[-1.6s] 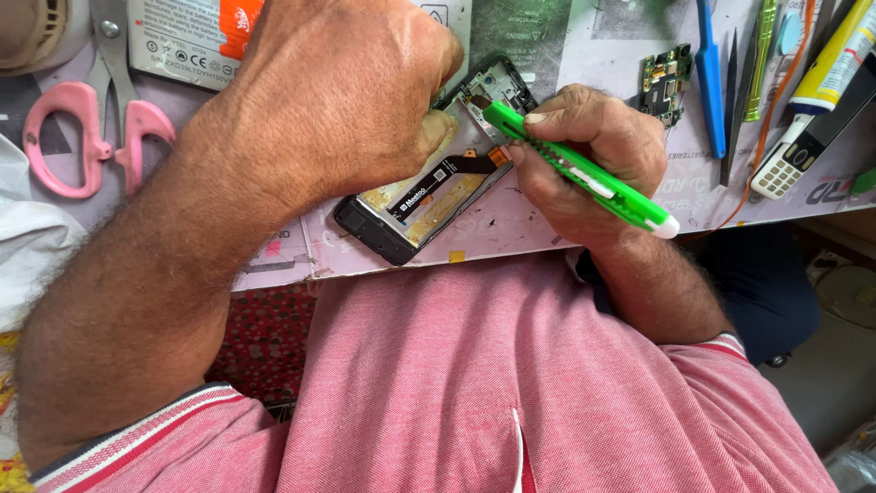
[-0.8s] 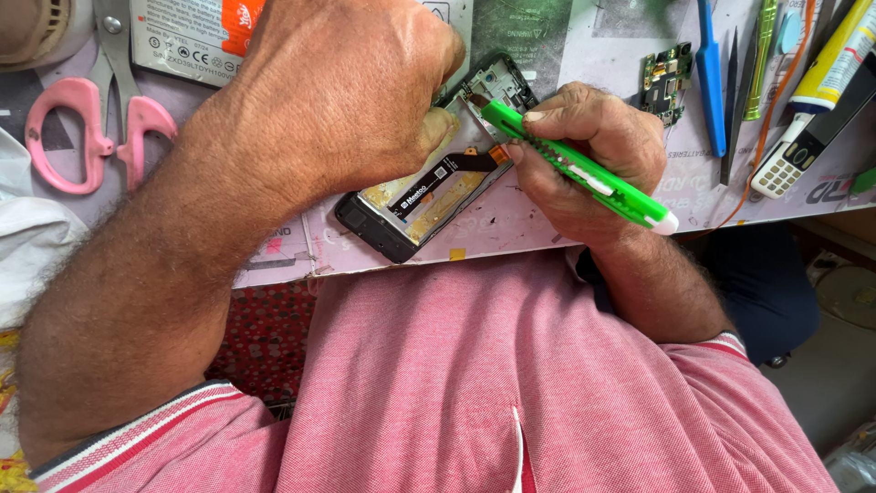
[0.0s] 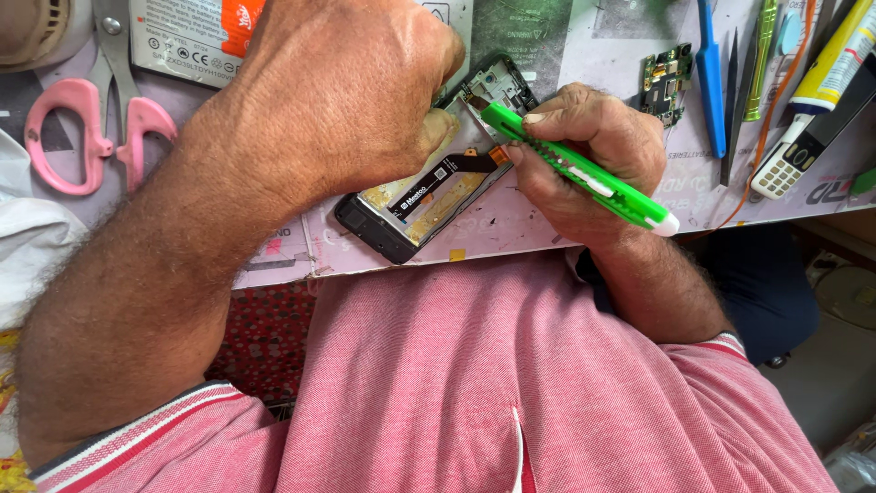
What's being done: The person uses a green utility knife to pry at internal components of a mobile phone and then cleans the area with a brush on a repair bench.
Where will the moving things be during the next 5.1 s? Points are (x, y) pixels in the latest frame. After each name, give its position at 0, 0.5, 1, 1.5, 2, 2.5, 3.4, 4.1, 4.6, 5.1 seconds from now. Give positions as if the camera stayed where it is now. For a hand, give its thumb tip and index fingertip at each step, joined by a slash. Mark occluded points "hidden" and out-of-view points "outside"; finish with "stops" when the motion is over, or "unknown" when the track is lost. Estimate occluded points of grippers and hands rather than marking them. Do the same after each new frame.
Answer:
green utility knife: (575, 164) (576, 166) (582, 195) (598, 140) (629, 83) (637, 62) (668, 96) (654, 102) stops
left hand: (440, 116)/(420, 82) (444, 121)/(424, 83) (478, 172)/(455, 148) (470, 112)/(452, 85) (485, 49)/(461, 4) (488, 20)/outside (507, 33)/outside (504, 55)/(489, 11) stops
right hand: (510, 135)/(540, 123) (513, 134)/(539, 123) (525, 181)/(549, 160) (533, 114)/(564, 92) (551, 54)/(592, 25) (565, 29)/(605, 0) (601, 59)/(644, 40) (582, 69)/(624, 49) stops

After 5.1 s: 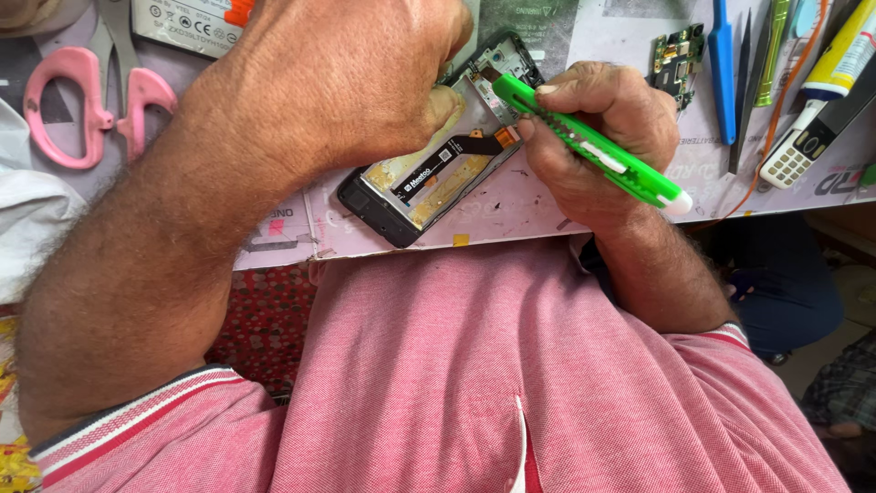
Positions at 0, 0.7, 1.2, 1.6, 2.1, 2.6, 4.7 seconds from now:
green utility knife: (586, 141) (581, 138) (586, 139) (584, 137) (586, 140) (588, 138) outside
left hand: (445, 103)/(432, 58) (443, 99)/(433, 58) (443, 101)/(433, 56) (442, 100)/(429, 62) (444, 100)/(435, 56) (445, 99)/(435, 55) outside
right hand: (529, 112)/(560, 95) (523, 109)/(554, 92) (527, 110)/(557, 92) (524, 109)/(555, 92) (527, 112)/(557, 99) (527, 108)/(558, 93) outside

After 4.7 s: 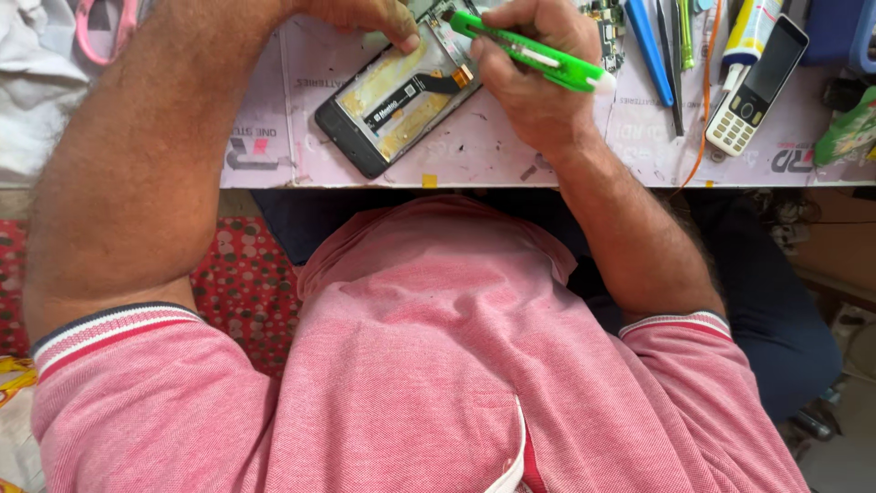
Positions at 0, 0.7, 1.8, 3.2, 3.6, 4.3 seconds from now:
green utility knife: (530, 51) (541, 97) (546, 99) (543, 103) stops
left hand: (392, 61)/(374, 29) (425, 76)/(417, 39) (433, 80)/(424, 41) stops
right hand: (473, 27)/(489, 9) (494, 79)/(514, 61) (495, 84)/(516, 63) (495, 87)/(516, 68) stops

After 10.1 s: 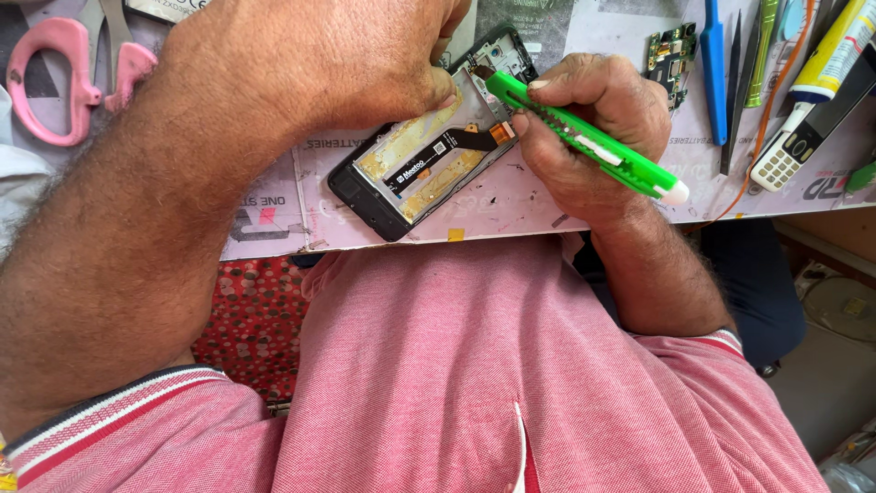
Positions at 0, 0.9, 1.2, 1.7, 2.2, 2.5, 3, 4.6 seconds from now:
left hand: (446, 100)/(435, 42) (443, 97)/(430, 39) (444, 100)/(430, 41) (438, 95)/(425, 37) (444, 96)/(434, 35) (445, 96)/(436, 31) (447, 97)/(433, 35) (430, 89)/(401, 55)

